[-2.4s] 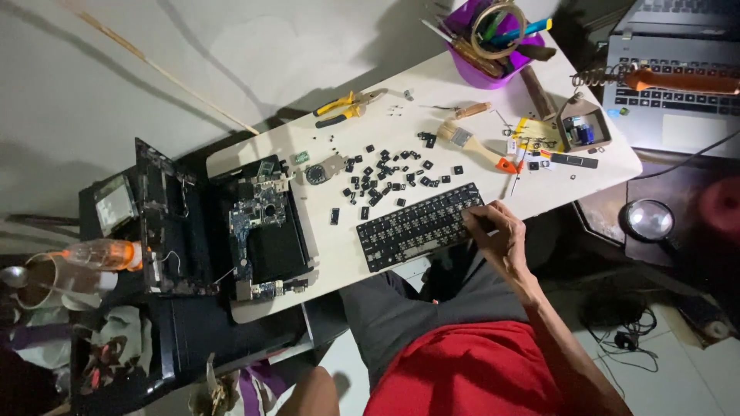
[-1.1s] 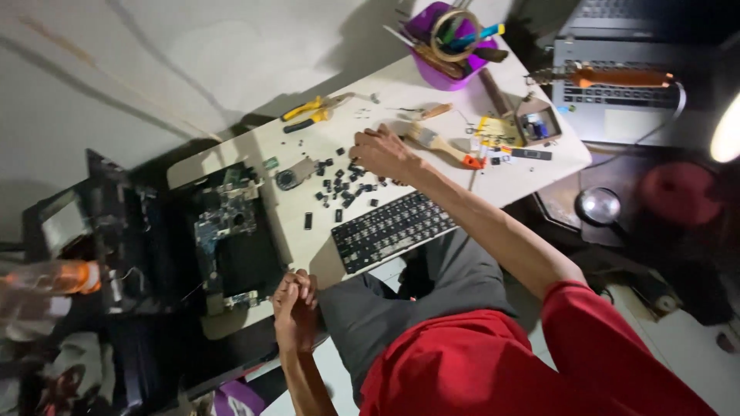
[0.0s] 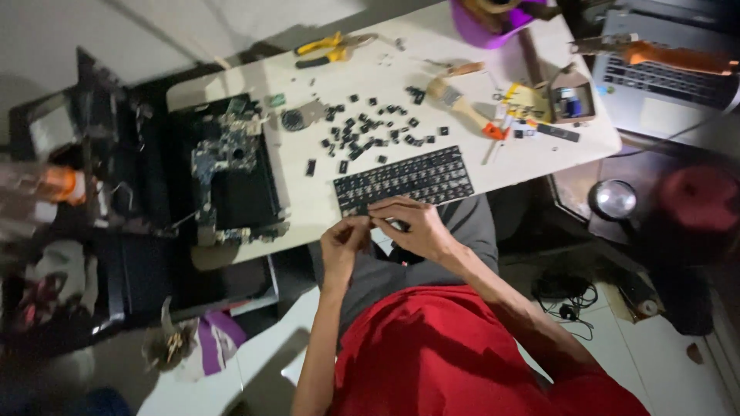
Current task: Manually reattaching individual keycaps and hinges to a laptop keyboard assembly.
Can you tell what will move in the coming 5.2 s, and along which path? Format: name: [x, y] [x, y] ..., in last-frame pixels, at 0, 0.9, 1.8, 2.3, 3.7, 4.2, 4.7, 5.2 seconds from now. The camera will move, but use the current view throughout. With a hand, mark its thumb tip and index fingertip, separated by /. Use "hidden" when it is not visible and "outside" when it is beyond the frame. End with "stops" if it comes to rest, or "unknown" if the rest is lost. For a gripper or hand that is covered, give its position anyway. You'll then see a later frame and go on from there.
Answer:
small black keycap with hinge: [370, 216] [382, 228] [374, 203] stops
left hand: [365, 221]/[369, 224] [377, 233]/[382, 231] [364, 217]/[364, 209] [368, 215]/[370, 210] [365, 218]/[371, 212] [367, 219]/[373, 212] [367, 217]/[371, 204] [365, 217]/[370, 213]
right hand: [376, 220]/[370, 215] [388, 224]/[384, 217] [379, 198]/[383, 196] [380, 202]/[381, 199] [380, 203]/[385, 199] [381, 203]/[379, 199] [379, 203]/[384, 200] [381, 202]/[386, 198]

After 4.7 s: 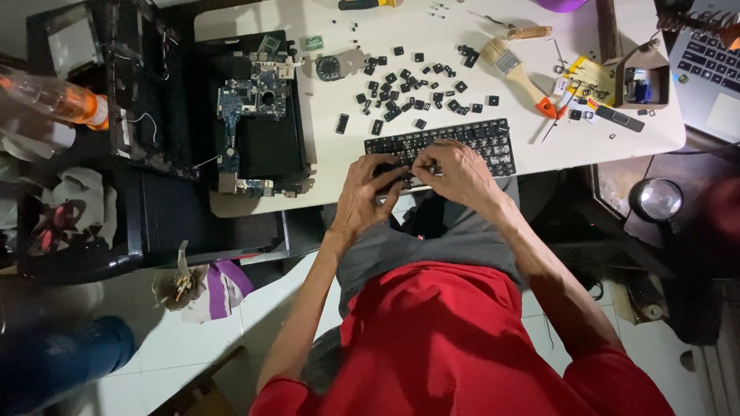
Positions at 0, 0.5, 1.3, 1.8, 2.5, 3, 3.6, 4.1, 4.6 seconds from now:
right hand: [416, 171]/[421, 169] [418, 171]/[423, 168] [421, 184]/[420, 180] [420, 187]/[421, 180] [422, 186]/[424, 183] [417, 175]/[420, 169] stops

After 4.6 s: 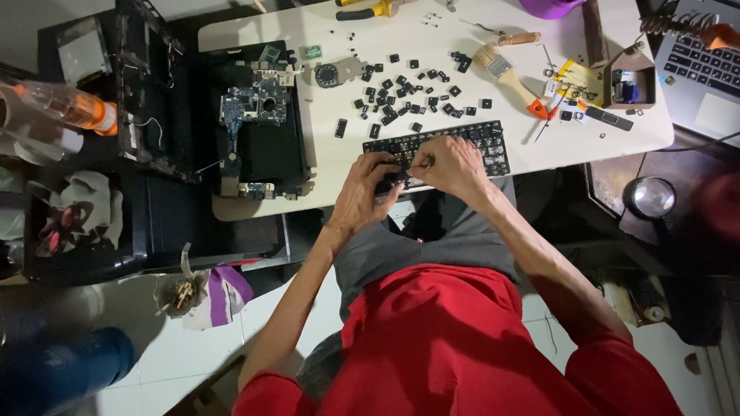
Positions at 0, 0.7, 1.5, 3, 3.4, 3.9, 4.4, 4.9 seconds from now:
left hand: [402, 187]/[399, 171] [401, 186]/[398, 171] [401, 192]/[404, 185] [408, 196]/[406, 173] [411, 197]/[408, 173] [405, 192]/[408, 174] [404, 194]/[407, 170] [405, 192]/[409, 179]
right hand: [411, 172]/[416, 169] [410, 169]/[415, 165] [412, 172]/[423, 172] [416, 184]/[414, 180] [413, 183]/[412, 180] [416, 187]/[415, 183] [425, 186]/[423, 178] [423, 190]/[425, 181]

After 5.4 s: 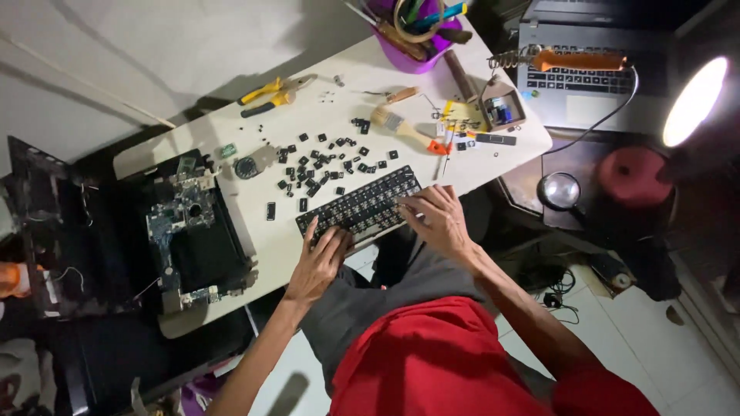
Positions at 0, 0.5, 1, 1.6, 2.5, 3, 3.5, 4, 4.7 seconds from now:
right hand: [399, 210]/[399, 202] [420, 198]/[417, 193] [416, 198]/[415, 194] [418, 190]/[415, 188] stops

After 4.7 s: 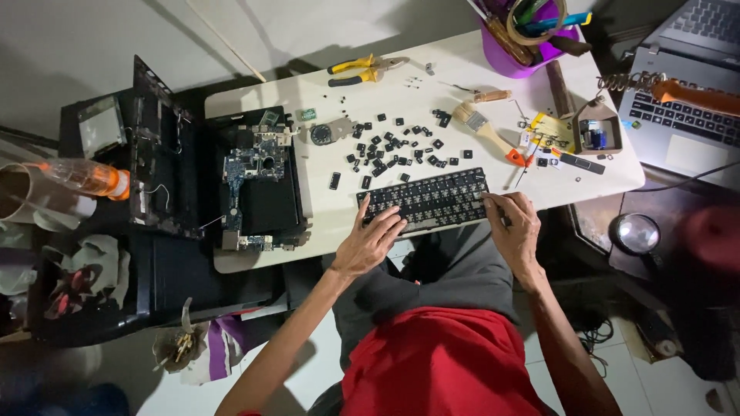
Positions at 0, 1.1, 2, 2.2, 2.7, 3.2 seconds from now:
left hand: [397, 235]/[406, 221] [395, 235]/[403, 219] [389, 239]/[390, 226] [388, 239]/[387, 229] [387, 237]/[387, 227] [389, 239]/[393, 226]
right hand: [485, 199]/[485, 196] [483, 199]/[482, 197] [413, 240]/[408, 229] [409, 236]/[405, 225] [403, 237]/[400, 226] [405, 234]/[406, 229]

